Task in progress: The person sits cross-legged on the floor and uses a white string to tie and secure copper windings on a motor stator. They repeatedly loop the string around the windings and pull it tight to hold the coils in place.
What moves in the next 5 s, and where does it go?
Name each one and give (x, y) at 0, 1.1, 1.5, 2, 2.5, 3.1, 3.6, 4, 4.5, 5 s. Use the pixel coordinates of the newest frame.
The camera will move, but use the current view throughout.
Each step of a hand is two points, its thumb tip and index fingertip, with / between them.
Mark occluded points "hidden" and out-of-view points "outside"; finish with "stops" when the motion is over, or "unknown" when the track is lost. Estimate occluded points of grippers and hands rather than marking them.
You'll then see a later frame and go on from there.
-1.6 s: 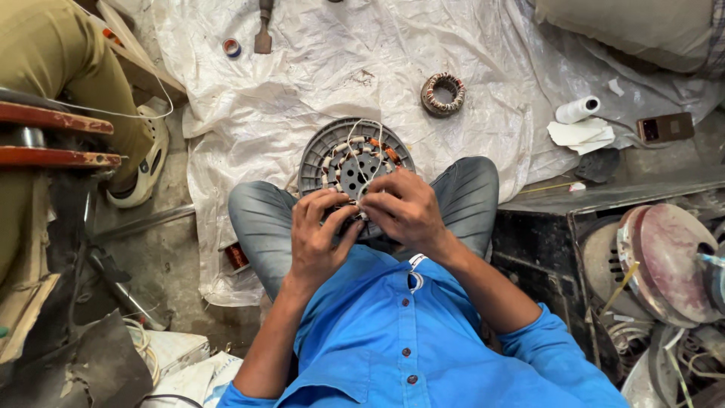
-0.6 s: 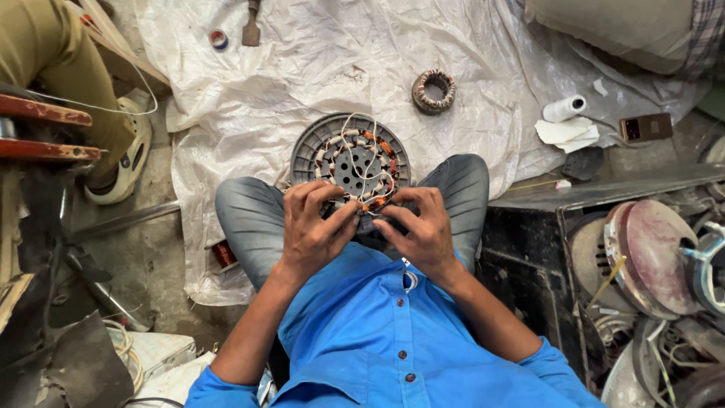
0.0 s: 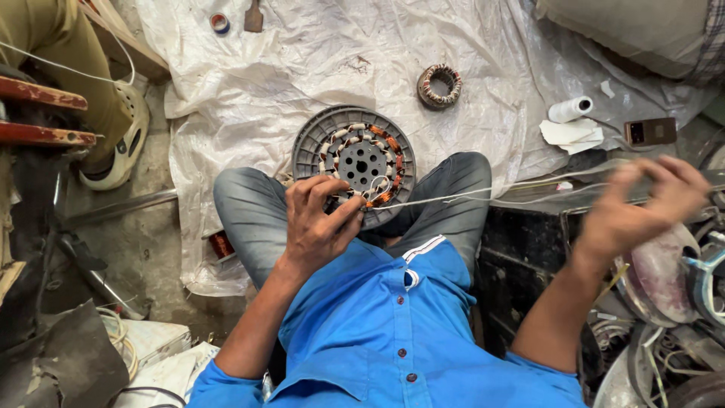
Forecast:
white string: (476, 193) (375, 299) (414, 282) (423, 264) (408, 277) (402, 280) (396, 273) stops
left hand: (360, 215)/(360, 202) (362, 216)/(362, 201) (400, 281)/(411, 268) (414, 279)/(418, 265) (402, 259)/(388, 234) (375, 235)/(386, 243) (369, 240)/(378, 244) (380, 254)/(381, 252) stops
right hand: (620, 170)/(631, 166) (392, 336)/(393, 329) (439, 305)/(439, 299) (423, 215)/(428, 209) (434, 220)/(432, 212) (408, 228)/(415, 222) (386, 188)/(394, 188) (384, 190)/(392, 191) (384, 194)/(392, 195) (380, 190)/(387, 191)

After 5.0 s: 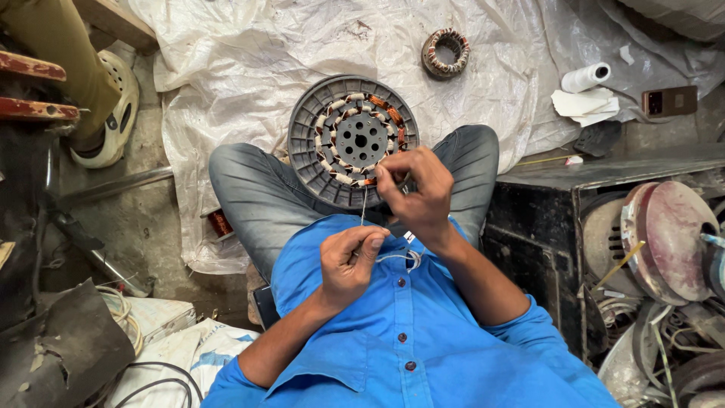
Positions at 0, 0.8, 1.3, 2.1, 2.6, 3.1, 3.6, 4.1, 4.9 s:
white string: (394, 256) (390, 244) (381, 226) (357, 229) (354, 206) (340, 215) (383, 182) (351, 207) (339, 182)
left hand: (381, 235)/(383, 232) (366, 206)/(363, 192) (373, 208)/(371, 203) (376, 268)/(377, 256) (363, 265)/(382, 232) (375, 268)/(396, 234) (362, 253)/(381, 229) (365, 213)/(379, 229) (353, 158)/(357, 164)
right hand: (380, 166)/(388, 168) (364, 162)/(373, 154) (372, 165)/(378, 158) (420, 209)/(417, 204) (446, 197)/(436, 190) (419, 185)/(435, 154) (472, 160)/(476, 161) (388, 218)/(380, 202) (378, 208)/(375, 202)

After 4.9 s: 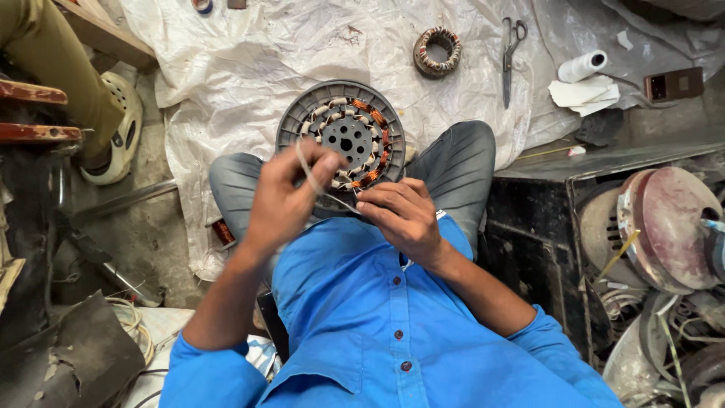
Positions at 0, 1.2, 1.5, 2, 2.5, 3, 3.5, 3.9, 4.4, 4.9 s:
white string: (323, 187) (332, 148) (331, 148) (333, 146) (334, 151) (358, 242) (366, 190) (363, 239) (377, 246) (372, 242)
left hand: (332, 163)/(339, 168) (340, 194)/(334, 181) (342, 193)/(333, 180) (342, 196)/(345, 184) (351, 191)/(351, 174) (352, 193)/(348, 176) (351, 191)/(349, 175) (352, 192)/(348, 177) (352, 193)/(350, 178) (343, 189)/(340, 174)
right hand: (365, 210)/(361, 205) (347, 172)/(352, 164) (347, 169)/(351, 162) (346, 157)/(355, 152) (366, 178)/(381, 162) (391, 291)/(394, 289) (361, 201)/(370, 191) (380, 285)/(384, 271) (367, 198)/(372, 193) (358, 214)/(355, 208)

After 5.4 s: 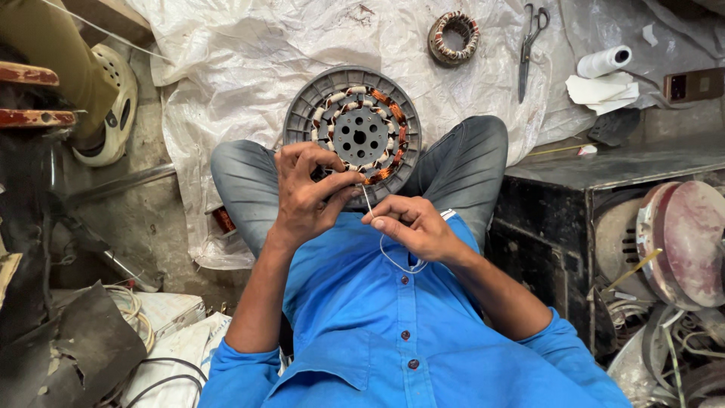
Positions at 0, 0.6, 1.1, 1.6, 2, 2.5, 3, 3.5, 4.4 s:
white string: (385, 247) (411, 231) (458, 216) (414, 214) (465, 198) (378, 196) (488, 202) (373, 215) (389, 220)
left hand: (359, 192)/(358, 178) (362, 194)/(363, 181) (405, 258)/(412, 243) (405, 230)/(398, 227) (406, 246)/(401, 240) (403, 228)/(397, 222) (409, 245)/(401, 239) (380, 243)/(376, 207) (386, 236)/(388, 231)
right hand: (377, 225)/(368, 224) (423, 227)/(415, 221) (539, 134)/(546, 133) (408, 231)/(387, 211) (582, 102)/(597, 67) (396, 272)/(387, 191) (690, 123)/(689, 112) (398, 221)/(394, 210) (401, 233)/(414, 224)

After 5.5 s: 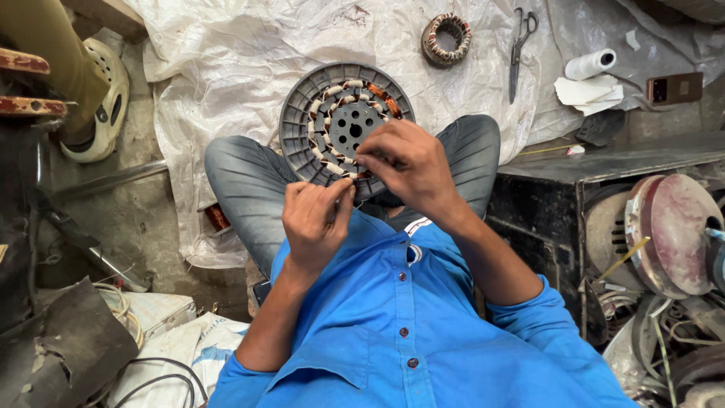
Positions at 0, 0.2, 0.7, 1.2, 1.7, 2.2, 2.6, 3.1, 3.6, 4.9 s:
white string: (357, 193) (358, 193) (364, 212) (348, 228) (377, 181) (331, 216) (352, 184) (342, 200) (342, 181) (356, 143)
left hand: (354, 186)/(349, 180) (357, 187)/(358, 175) (374, 220)/(370, 207) (369, 248)/(369, 239) (348, 252)/(370, 233) (343, 249)/(375, 245) (337, 250)/(368, 246) (340, 209)/(365, 235) (349, 164)/(357, 179) (356, 182)/(350, 171)
right hand: (362, 162)/(365, 152) (362, 160)/(362, 147) (363, 268)/(360, 241) (405, 213)/(412, 191) (617, 151)/(588, 142) (399, 189)/(414, 166) (452, 154)/(457, 157) (365, 202)/(362, 186) (367, 199)/(370, 193) (361, 164)/(364, 157)

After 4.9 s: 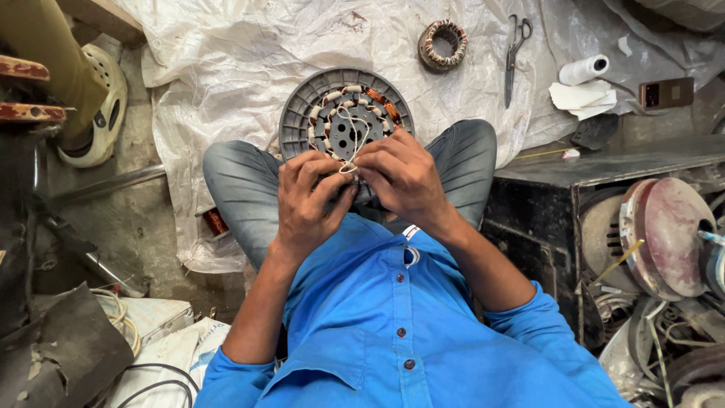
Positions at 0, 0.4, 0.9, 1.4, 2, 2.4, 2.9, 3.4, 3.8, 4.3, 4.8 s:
white string: (353, 147) (352, 146) (357, 158) (414, 216) (429, 210) (415, 208) (415, 204) (440, 196) (450, 209) (407, 199) (388, 209)
left hand: (353, 186)/(348, 176) (356, 186)/(357, 174) (359, 189)/(355, 174) (360, 188)/(357, 173) (359, 188)/(357, 175) (353, 186)/(354, 172) (361, 193)/(371, 181) (398, 241)/(403, 221) (409, 263)/(411, 252) (403, 245)/(398, 224) (387, 235)/(384, 218)
right hand: (358, 169)/(361, 162) (361, 165)/(362, 158) (378, 194)/(386, 184) (459, 199)/(472, 183) (369, 211)/(374, 203) (367, 216)/(370, 211) (376, 244)/(374, 234) (485, 160)/(480, 154) (527, 172)/(515, 141) (411, 291)/(396, 220) (394, 299)/(377, 221)

